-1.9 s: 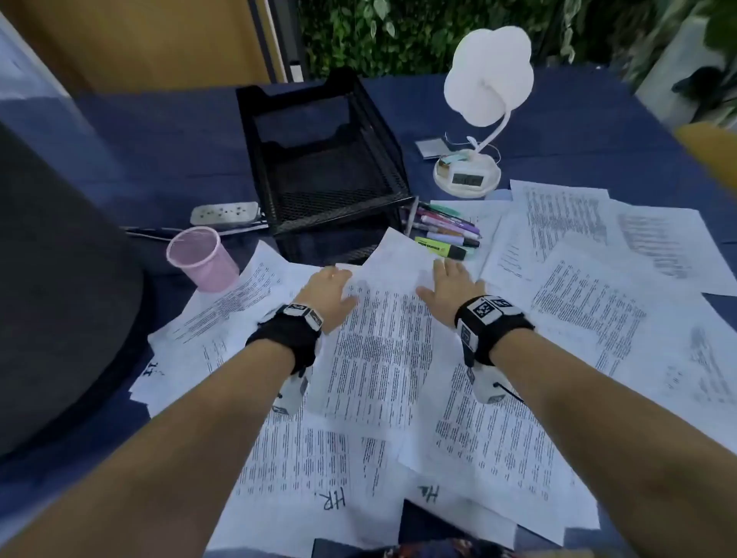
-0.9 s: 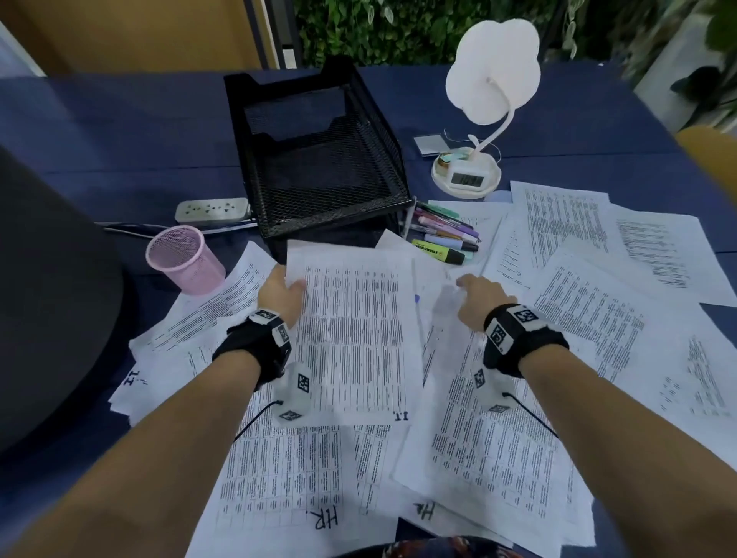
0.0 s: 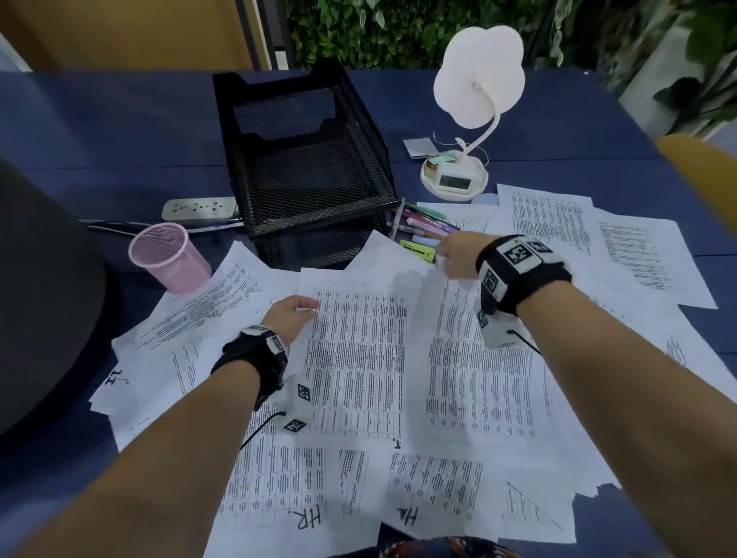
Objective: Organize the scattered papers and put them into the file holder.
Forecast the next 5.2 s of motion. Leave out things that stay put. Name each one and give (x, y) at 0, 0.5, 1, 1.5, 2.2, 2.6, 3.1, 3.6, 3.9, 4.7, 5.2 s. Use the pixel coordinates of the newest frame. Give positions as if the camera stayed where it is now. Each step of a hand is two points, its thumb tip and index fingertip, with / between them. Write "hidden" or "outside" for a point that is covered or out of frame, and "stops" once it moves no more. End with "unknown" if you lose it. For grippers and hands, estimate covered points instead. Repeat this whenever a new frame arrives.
stack of printed papers marked IT: (355, 357) (368, 343) (372, 308) (382, 203) (392, 229) (378, 315) (387, 339) (394, 338) (391, 338) (385, 340) (379, 340)
printed sheet: (478, 362) (384, 331) hidden hidden hidden hidden hidden hidden hidden hidden hidden
printed sheet: (574, 319) (574, 319) (574, 319) (574, 319) (574, 319) (574, 319) (578, 326) (584, 321) (584, 318) (446, 257) (447, 284)
left hand: (310, 311)/(317, 305) (344, 320)/(339, 307) (333, 295)/(307, 273) (317, 206)/(298, 188) (346, 225)/(334, 206) (352, 297)/(339, 288) (360, 324)/(338, 322) (371, 318)/(353, 312) (365, 320)/(344, 316) (350, 287)/(332, 302) (359, 288)/(347, 285)
right hand: (451, 256)/(444, 259) (382, 251)/(374, 238) (412, 285)/(426, 277) (447, 208)/(454, 183) (445, 230)/(453, 204) (462, 299)/(452, 288) (494, 323)/(529, 311) (498, 303)/(529, 292) (503, 303)/(539, 292) (423, 252)/(426, 260) (462, 303)/(482, 298)

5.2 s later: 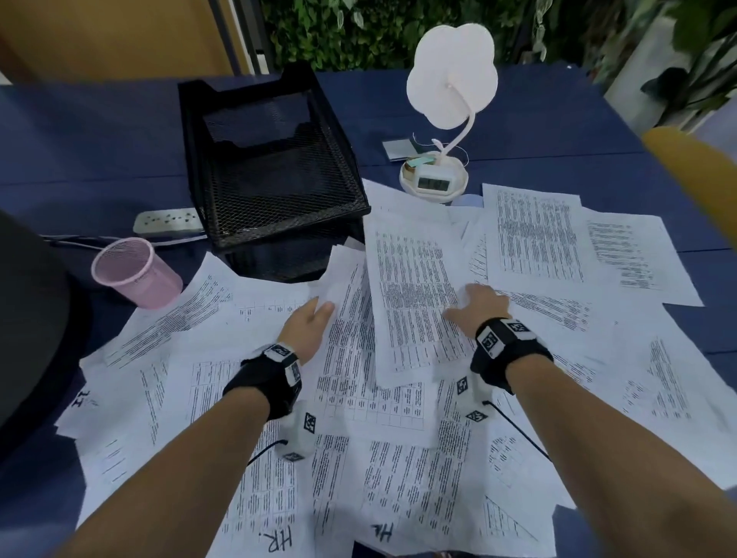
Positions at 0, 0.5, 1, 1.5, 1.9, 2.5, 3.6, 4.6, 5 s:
stack of printed papers marked IT: (355, 351) (398, 313) (390, 310) (372, 219) (363, 247) (365, 236) (287, 306) (255, 195) (247, 189)
left hand: (331, 299)/(321, 295) (363, 313)/(351, 301) (360, 308)/(354, 288) (336, 236)/(322, 224) (319, 245)/(296, 227) (315, 251)/(311, 226) (279, 353)/(270, 337) (255, 264)/(250, 268) (249, 267)/(247, 269)
right hand: (439, 310)/(461, 304) (445, 301)/(468, 285) (435, 299)/(446, 292) (441, 235)/(448, 217) (433, 249)/(442, 229) (430, 274)/(435, 252) (361, 296)/(367, 288) (354, 248)/(353, 243) (351, 249)/(343, 242)

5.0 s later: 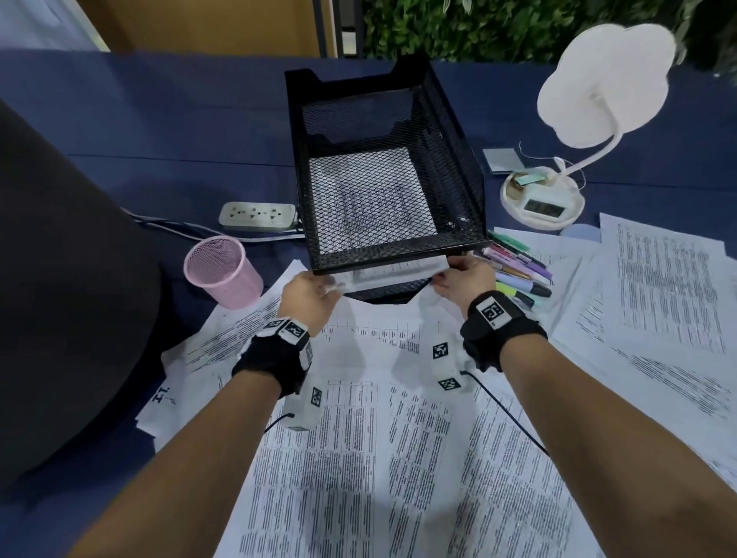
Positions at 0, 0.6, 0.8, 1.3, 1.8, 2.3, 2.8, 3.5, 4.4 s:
stack of printed papers marked IT: (374, 216) (366, 243) (366, 243) (366, 243) (366, 243) (366, 243) (366, 243) (366, 243) hidden
stack of printed papers marked HR: (317, 460) (324, 445) (326, 449) (359, 450) (364, 462) (377, 437) (375, 439) (391, 375) (417, 262)
left hand: (338, 284)/(333, 283) (299, 374)/(271, 340) (305, 395)/(269, 347) (308, 390)/(293, 359) (281, 354)/(280, 340) (328, 310)/(326, 294) (325, 342)/(333, 313) (339, 335)/(337, 307) (340, 285)/(315, 255)
right hand: (446, 275)/(438, 266) (470, 344)/(466, 335) (444, 394)/(468, 359) (454, 361)/(467, 358) (453, 388)/(462, 369) (452, 386)/(461, 366) (456, 387)/(464, 362) (452, 356)/(482, 338) (506, 314)/(522, 292)

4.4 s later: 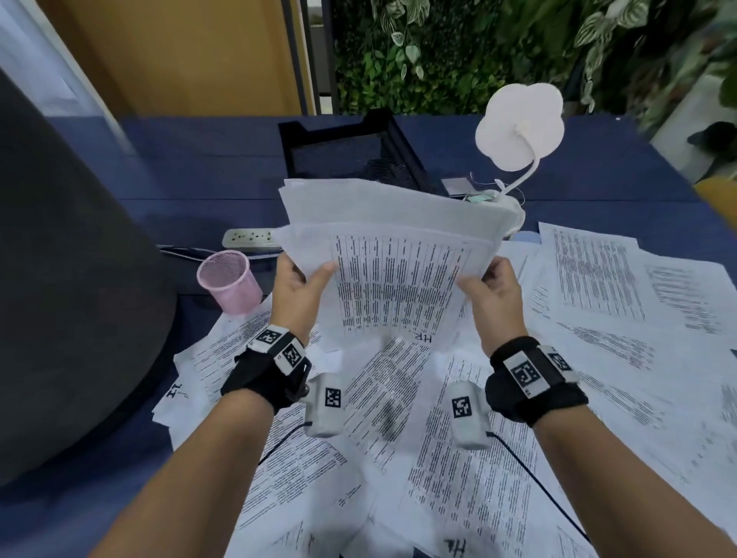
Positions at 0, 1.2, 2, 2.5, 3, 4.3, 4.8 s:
stack of printed papers marked HR: (394, 267) (402, 258) (408, 234) (404, 260) (399, 252) (355, 195) (358, 196)
left hand: (332, 266)/(312, 245) (322, 222)/(312, 222) (344, 216)/(337, 194) (356, 257)/(338, 236) (345, 257)/(337, 246) (327, 243)/(321, 243) (335, 273)/(331, 252)
right hand: (458, 279)/(466, 260) (455, 263)/(467, 242) (456, 243)/(466, 214) (449, 270)/(459, 246) (443, 295)/(444, 275) (427, 223)/(427, 210) (440, 257)/(435, 255)

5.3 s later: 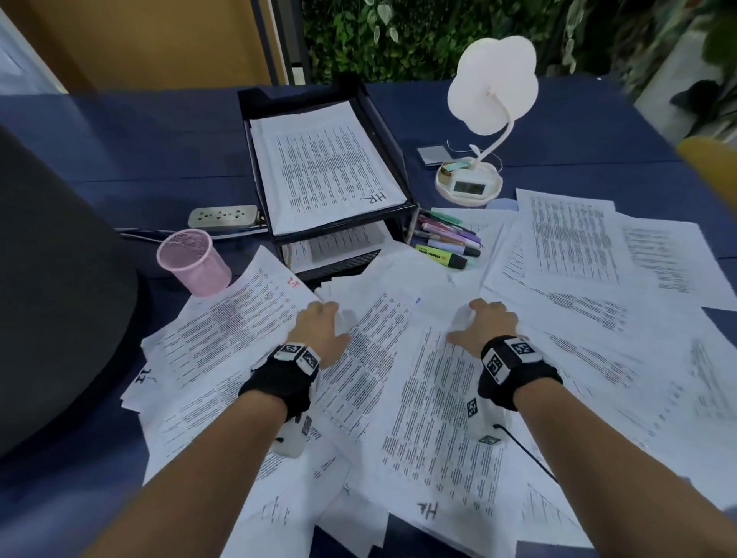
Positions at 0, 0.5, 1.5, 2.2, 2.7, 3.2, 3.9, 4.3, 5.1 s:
second stack of printed papers marked HR: (443, 414) (452, 419) (395, 358) (396, 335) (417, 335) (421, 337) (431, 346) (416, 342) (403, 344)
printed sheet with red IT mark: (228, 324) (228, 324) (228, 324) (228, 324) (222, 321) (336, 319) (392, 301) (399, 343) (393, 349)
printed sheet marked HR: (196, 414) (196, 414) (196, 414) (196, 414) (196, 414) (196, 414) (196, 414) (196, 414) (246, 427)
left hand: (348, 330)/(335, 302) (352, 324)/(345, 327) (370, 325)/(352, 324) (357, 319)/(355, 310) (302, 312)/(319, 300) (382, 281)/(379, 275) (418, 227)/(417, 229) (419, 253)/(433, 236) (280, 379)/(278, 330)
right hand: (445, 335)/(471, 309) (464, 340)/(488, 315) (428, 286)/(431, 270) (436, 317)/(443, 308) (465, 317)/(482, 303) (459, 317)/(475, 311) (495, 272)/(478, 305) (460, 319)/(463, 314) (455, 324)/(460, 315)

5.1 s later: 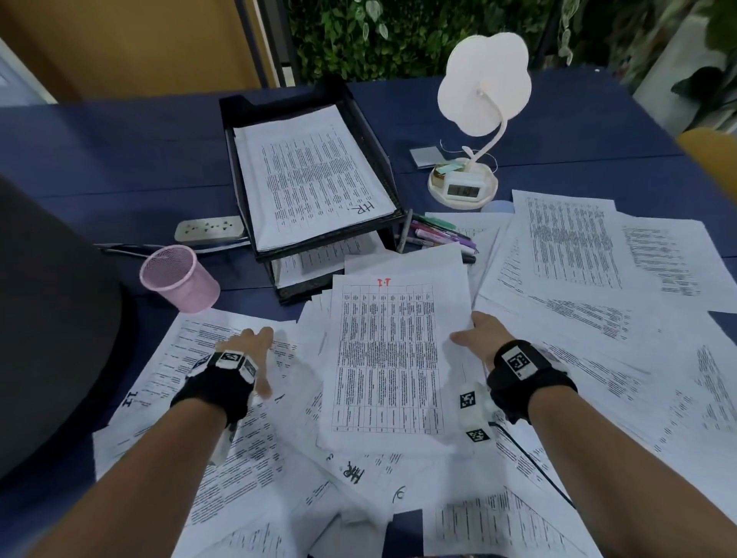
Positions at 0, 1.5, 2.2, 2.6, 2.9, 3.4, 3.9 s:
second stack of printed papers marked HR: (397, 357) (399, 347) (406, 351) (413, 331) (414, 222) (402, 244) (408, 235)
printed sheet marked HR: (236, 449) (385, 323) (405, 350) hidden hidden hidden hidden
left hand: (268, 400)/(266, 347) (319, 256)/(335, 227) (349, 311)/(321, 277) (356, 304)/(354, 294) (336, 240)/(332, 222) (342, 259)/(332, 241) (360, 257)/(343, 248)
right hand: (450, 336)/(455, 325) (478, 285)/(470, 319) (456, 335)/(451, 319) (466, 316)/(462, 298) (471, 260)/(470, 236) (453, 279)/(460, 249) (458, 290)/(459, 258)

